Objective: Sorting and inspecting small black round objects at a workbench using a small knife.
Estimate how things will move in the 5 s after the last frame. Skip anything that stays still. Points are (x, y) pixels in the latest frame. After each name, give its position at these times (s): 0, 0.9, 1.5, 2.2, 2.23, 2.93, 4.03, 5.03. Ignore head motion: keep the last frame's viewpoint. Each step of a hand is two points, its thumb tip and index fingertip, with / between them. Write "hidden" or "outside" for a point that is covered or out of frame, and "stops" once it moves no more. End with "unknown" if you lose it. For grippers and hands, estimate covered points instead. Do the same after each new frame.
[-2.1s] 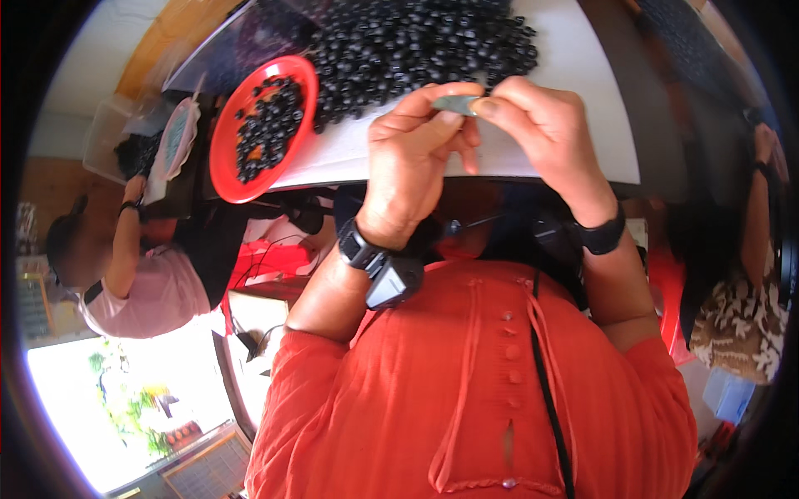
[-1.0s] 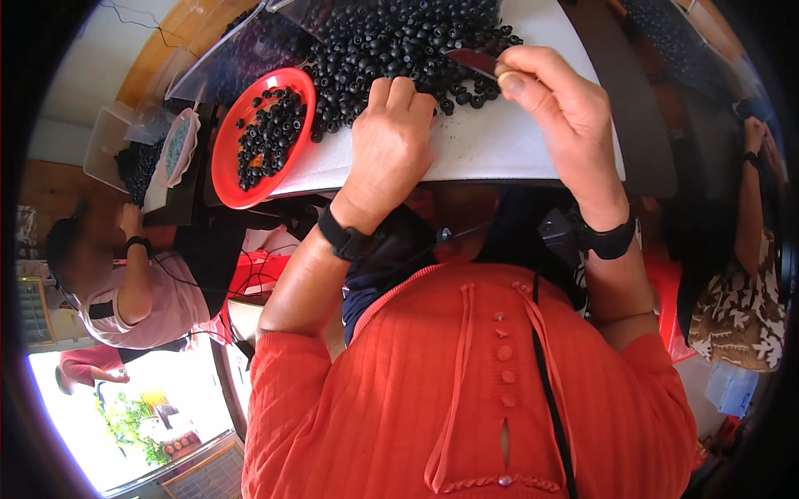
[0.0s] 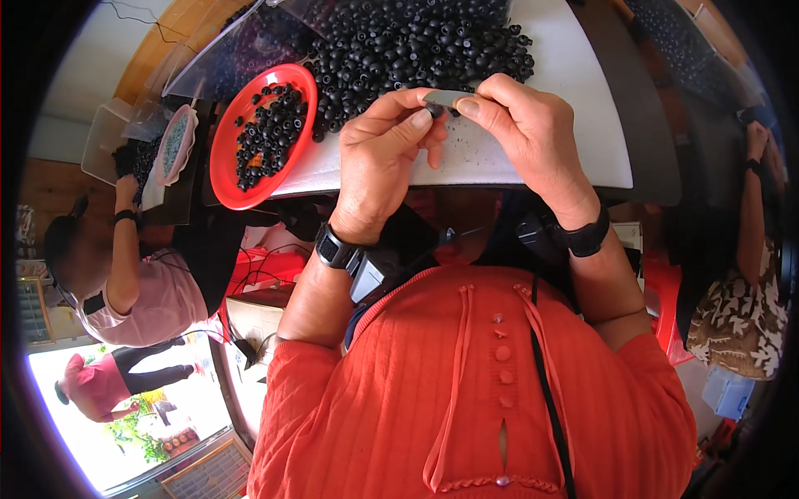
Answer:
small knife: (456, 100) (453, 101) (453, 101) (449, 106) (450, 104) (478, 84) (459, 96) (457, 102)
black bead: hidden hidden hidden hidden hidden hidden (409, 125) (431, 112)
left hand: (421, 113)/(434, 93) (425, 113)/(442, 88) (427, 109)/(443, 88) (429, 108)/(440, 84) (426, 108)/(437, 83) (410, 118)/(401, 104) (409, 130)/(411, 117) (418, 113)/(432, 95)
right hand: (463, 101)/(487, 113) (458, 102)/(489, 115) (456, 104)/(488, 115) (455, 105)/(484, 117) (457, 104)/(484, 116) (485, 87)/(500, 101) (467, 101)/(492, 113) (465, 102)/(487, 117)

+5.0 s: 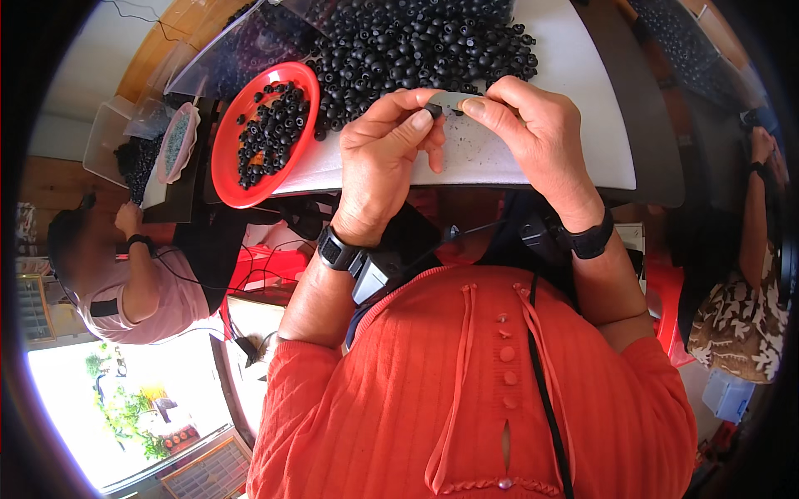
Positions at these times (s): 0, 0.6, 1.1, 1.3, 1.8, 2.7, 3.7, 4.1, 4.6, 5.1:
small knife: (459, 101) (458, 104) (459, 103) (458, 104) (455, 108) (457, 104) (451, 109) (470, 87) (494, 75) (492, 76)
black bead: (433, 111) (433, 111) (433, 111) (432, 113) (430, 116) (428, 111) (424, 112) (406, 109) hidden hidden
left hand: (420, 112)/(435, 94) (426, 113)/(439, 86) (425, 113)/(441, 86) (426, 115)/(442, 90) (424, 116)/(441, 96) (421, 112)/(438, 90) (416, 113)/(435, 95) (394, 111)/(406, 87) (374, 108)/(369, 96) (457, 109)/(451, 100)
right hand: (468, 101)/(490, 116) (465, 106)/(491, 118) (466, 105)/(491, 119) (464, 106)/(492, 119) (461, 110)/(492, 122) (463, 105)/(490, 119) (457, 112)/(496, 122) (477, 92)/(498, 107) (502, 82)/(514, 99) (503, 81)/(514, 96)

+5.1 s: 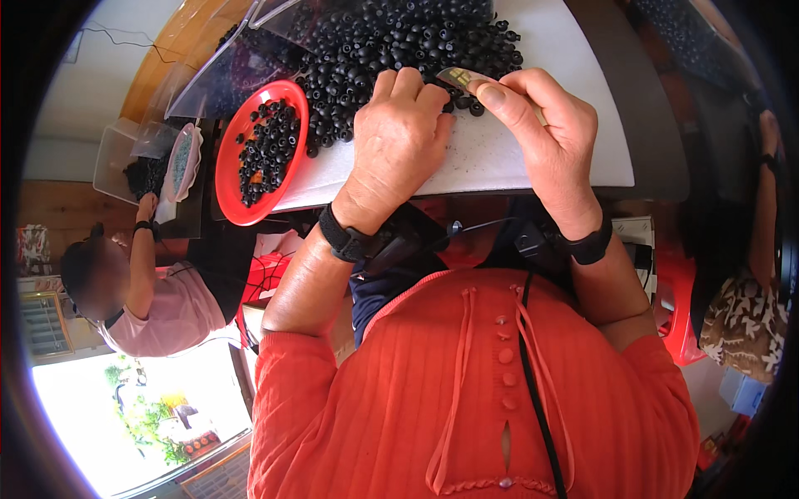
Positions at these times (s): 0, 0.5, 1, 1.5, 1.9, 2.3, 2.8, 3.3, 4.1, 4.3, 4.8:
small knife: (469, 82) (463, 84) (445, 101) (448, 107) (445, 110) (443, 110) (440, 115) (450, 98) (459, 94) stops
black bead: hidden (433, 137) (423, 139) (408, 117) (413, 118) (422, 122) (420, 125) (399, 118) hidden hidden hidden
left hand: (444, 116)/(437, 108) (429, 139)/(429, 131) (426, 151)/(425, 133) (403, 126)/(411, 106) (401, 120)/(416, 97) (410, 122)/(427, 98) (408, 122)/(425, 100) (382, 121)/(395, 96) (418, 115)/(413, 102) (412, 131)/(416, 120) (414, 136)/(416, 124)
right hand: (479, 87)/(495, 99) (474, 89)/(493, 103) (461, 102)/(482, 111) (458, 106)/(481, 117) (455, 106)/(479, 120) (453, 108)/(481, 123) (448, 115)/(484, 127) (460, 100)/(482, 113) (472, 94)/(489, 110) stops

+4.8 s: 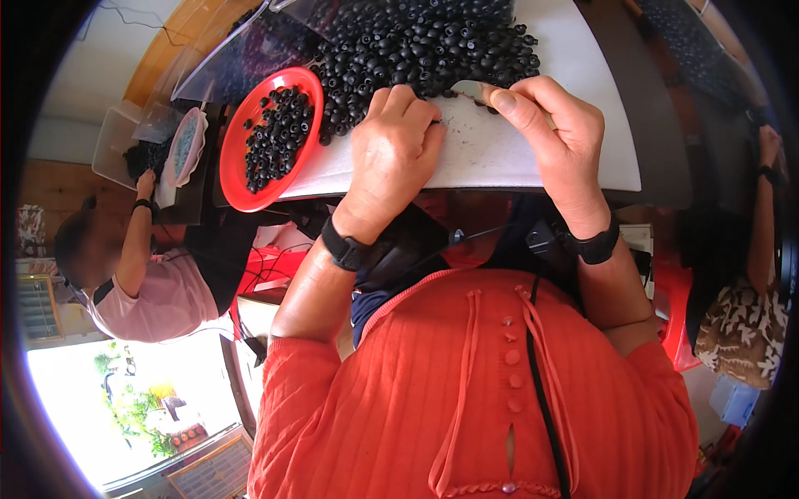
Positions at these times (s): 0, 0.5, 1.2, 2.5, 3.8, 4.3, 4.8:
small knife: (482, 92) (479, 94) (466, 105) (467, 106) (468, 105) (464, 104) (478, 93)
black bead: (436, 122) (431, 127) (443, 113) (438, 114) (435, 113) (433, 112) (262, 105)
left hand: (432, 129)/(435, 118) (429, 138)/(424, 119) (432, 114)/(446, 97) (434, 118)/(450, 90) (430, 116)/(446, 92) (424, 116)/(437, 90) (273, 108)/(268, 89)
right hand: (496, 91)/(508, 109) (494, 95)/(506, 109) (478, 105)/(502, 121) (477, 104)/(507, 125) (475, 108)/(508, 127) (474, 102)/(504, 119) (491, 93)/(515, 111)

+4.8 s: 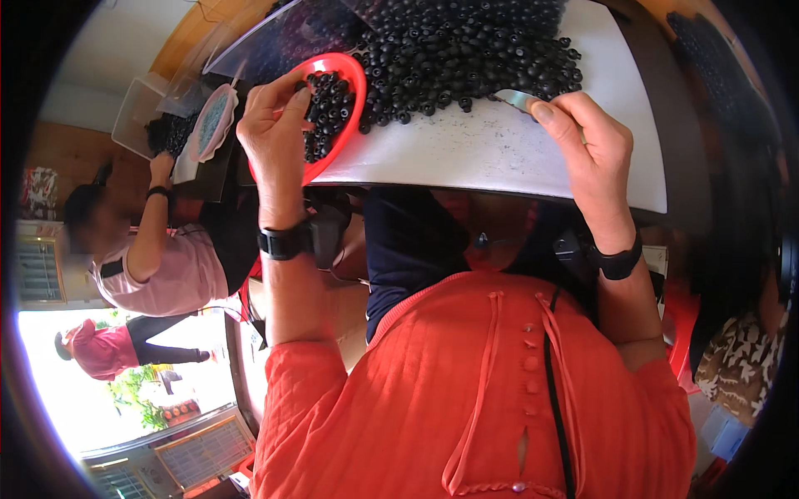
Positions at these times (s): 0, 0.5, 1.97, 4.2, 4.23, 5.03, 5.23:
small knife: (523, 101) (521, 100) (509, 112) (520, 105) stops
black bead: hidden hidden (483, 121) (444, 109) (422, 103) hidden hidden
left hand: (312, 90)/(309, 71) (465, 110)/(455, 101) (474, 120)/(485, 103) (429, 110)/(444, 84) (413, 106)/(426, 81) (447, 121)/(444, 109) (456, 112)/(456, 96)
right hand: (536, 103)/(556, 123) (535, 102)/(553, 122) (521, 112)/(543, 128) (530, 105)/(545, 123) (531, 105)/(547, 123) (536, 104)/(548, 122) (538, 105)/(549, 121)

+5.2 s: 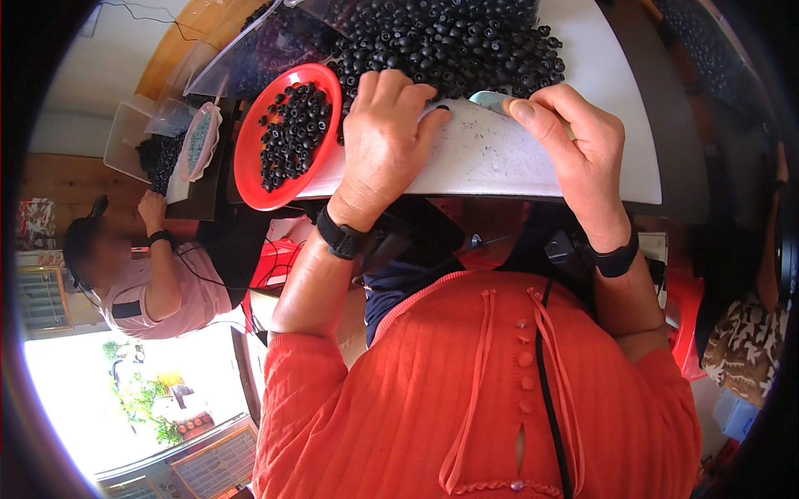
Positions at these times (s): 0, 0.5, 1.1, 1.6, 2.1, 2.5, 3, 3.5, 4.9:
small knife: (499, 104) (499, 102) (490, 105) (489, 107) (489, 107) (489, 109) (484, 114) (503, 96) (487, 109)
black bead: (443, 109) (456, 122) (456, 113) (460, 113) (456, 112) (456, 112) (452, 111) hidden hidden
left hand: (434, 114)/(431, 98) (448, 132)/(459, 114) (448, 116)/(461, 98) (448, 114)/(466, 93) (444, 113)/(464, 87) (446, 114)/(466, 89) (445, 114)/(463, 97) (280, 111)/(279, 91) (438, 123)/(444, 104)
right hand: (515, 102)/(529, 116) (514, 101)/(530, 117) (503, 102)/(525, 121) (500, 104)/(525, 125) (502, 103)/(527, 127) (500, 105)/(525, 127) (494, 112)/(527, 131) (514, 97)/(534, 118) (500, 108)/(525, 125)

